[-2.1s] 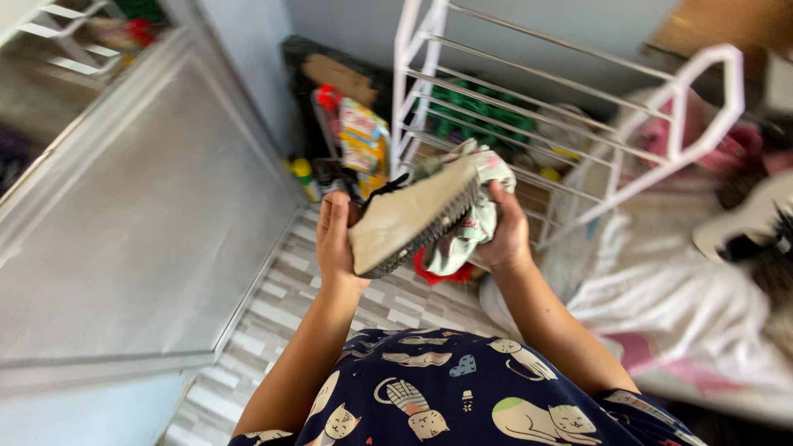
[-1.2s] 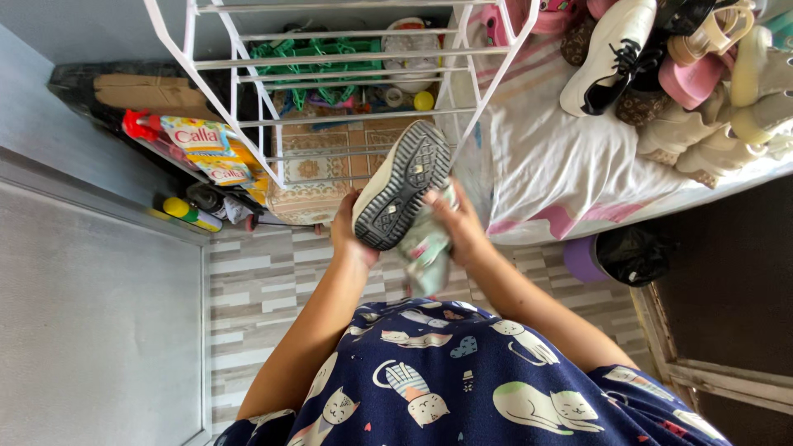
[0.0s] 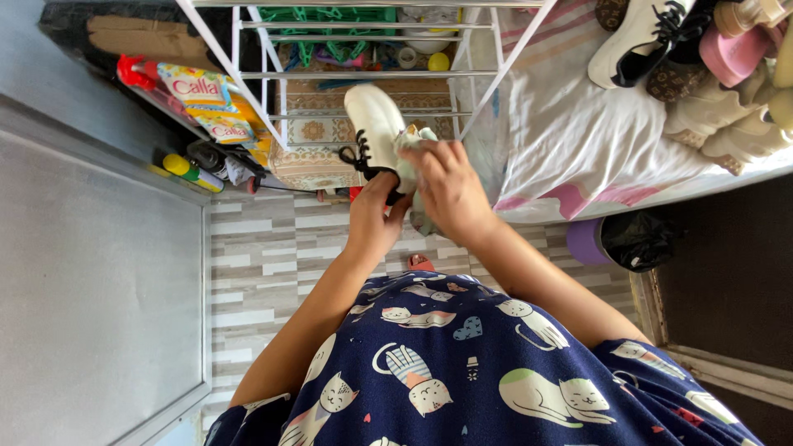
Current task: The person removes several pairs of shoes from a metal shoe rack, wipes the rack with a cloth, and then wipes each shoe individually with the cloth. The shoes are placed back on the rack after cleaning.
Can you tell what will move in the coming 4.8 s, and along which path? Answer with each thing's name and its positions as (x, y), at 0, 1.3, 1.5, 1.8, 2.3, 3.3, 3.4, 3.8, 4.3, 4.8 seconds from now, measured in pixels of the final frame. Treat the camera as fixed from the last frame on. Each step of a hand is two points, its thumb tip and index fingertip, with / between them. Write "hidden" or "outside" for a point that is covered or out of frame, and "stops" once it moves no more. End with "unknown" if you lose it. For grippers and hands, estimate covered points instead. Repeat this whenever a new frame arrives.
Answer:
white sneaker with black laces: (378, 139) (385, 174) (380, 184) (384, 190) (443, 187) (476, 190) (484, 184) (470, 213) (495, 190) (478, 187)
pale green patterned cloth: (416, 167) (423, 257) (435, 261) (433, 262) (509, 130) (518, 125) (530, 111) (505, 147) (530, 137) (514, 129)
left hand: (406, 199)/(399, 189) (381, 238)/(388, 228) (369, 225)/(351, 186) (366, 200)/(380, 187) (442, 198)/(431, 169) (477, 212)/(473, 155) (479, 213)/(474, 153) (474, 216)/(476, 167) (481, 225)/(487, 146) (468, 212)/(472, 146)
right hand: (425, 179)/(403, 149) (391, 212)/(403, 204) (404, 219)/(410, 211) (407, 224)/(402, 212) (502, 184)/(513, 137) (516, 169)/(517, 149) (531, 157)/(536, 126) (499, 196)/(482, 173) (542, 176)/(541, 134) (522, 170)/(530, 138)

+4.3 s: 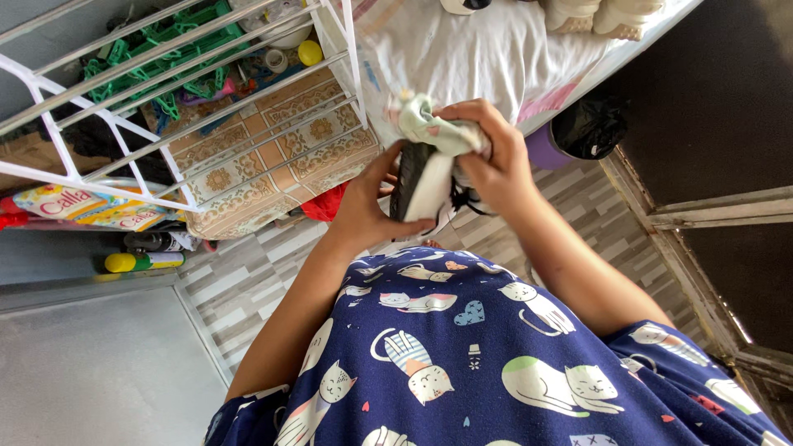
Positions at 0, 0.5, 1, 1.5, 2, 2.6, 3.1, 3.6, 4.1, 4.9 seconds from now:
white sneaker with black laces: (426, 183) (409, 188) (362, 161) (378, 201) (384, 167) (301, 154) (327, 173) (344, 189) (286, 173) (292, 185)
pale green patterned cloth: (431, 124) (410, 126) (452, 201) (372, 149) (394, 113) (382, 177) (349, 157) (329, 125) (382, 215) (394, 210)
left hand: (428, 226)/(400, 141) (409, 221)/(386, 145) (370, 189)/(360, 150) (376, 180)/(337, 139) (380, 185)/(339, 139) (273, 166)/(298, 144) (296, 181)/(323, 151) (308, 188)/(337, 158) (261, 196)/(260, 166) (251, 200)/(279, 163)
right hand: (462, 156)/(440, 118) (440, 160)/(428, 134) (437, 181)/(420, 155) (396, 188)/(364, 151) (425, 148)/(399, 107) (420, 189)/(383, 180) (390, 184)/(346, 155) (384, 159)/(333, 119) (370, 198)/(347, 170) (383, 208)/(367, 172)

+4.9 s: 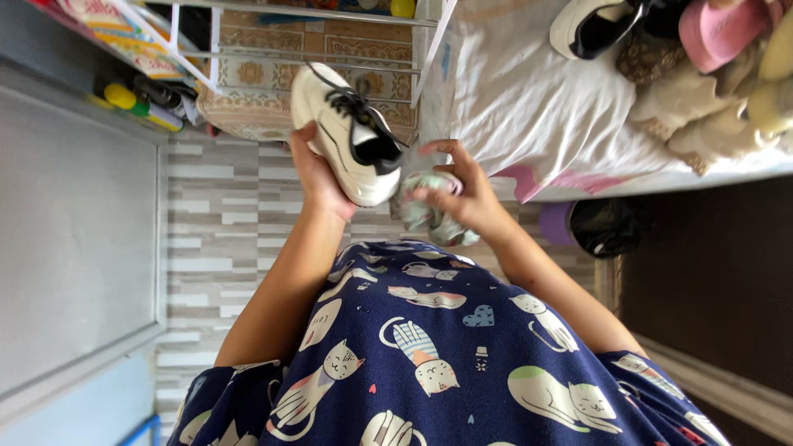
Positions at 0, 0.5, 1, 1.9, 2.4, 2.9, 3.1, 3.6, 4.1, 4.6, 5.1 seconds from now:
white sneaker with black laces: (347, 134) (347, 145) outside outside outside outside outside hidden hidden hidden hidden
white sneaker with black laces: (597, 22) (597, 22) (597, 22) (597, 22) (597, 22) (597, 22) (597, 22) (597, 22) outside (518, 46) (401, 96)
pale green patterned cloth: (431, 204) (421, 214) (368, 113) outside outside (397, 16) (516, 73) (585, 152) (584, 159) (560, 131) (352, 127)
left hand: (309, 126)/(349, 107) (310, 138)/(352, 125) (274, 133)/(210, 63) outside outside (325, 8)/outside (467, 58)/(493, 2) outside (543, 21)/(528, 9) (436, 123)/(421, 56) (346, 158)/(314, 101)
right hand: (423, 197)/(425, 158) (389, 231)/(383, 198) (314, 142)/(302, 91) outside outside (382, 19)/outside (510, 50)/outside (610, 120)/(625, 101) (605, 129)/(611, 110) (582, 107)/(584, 90) (366, 176)/(341, 156)

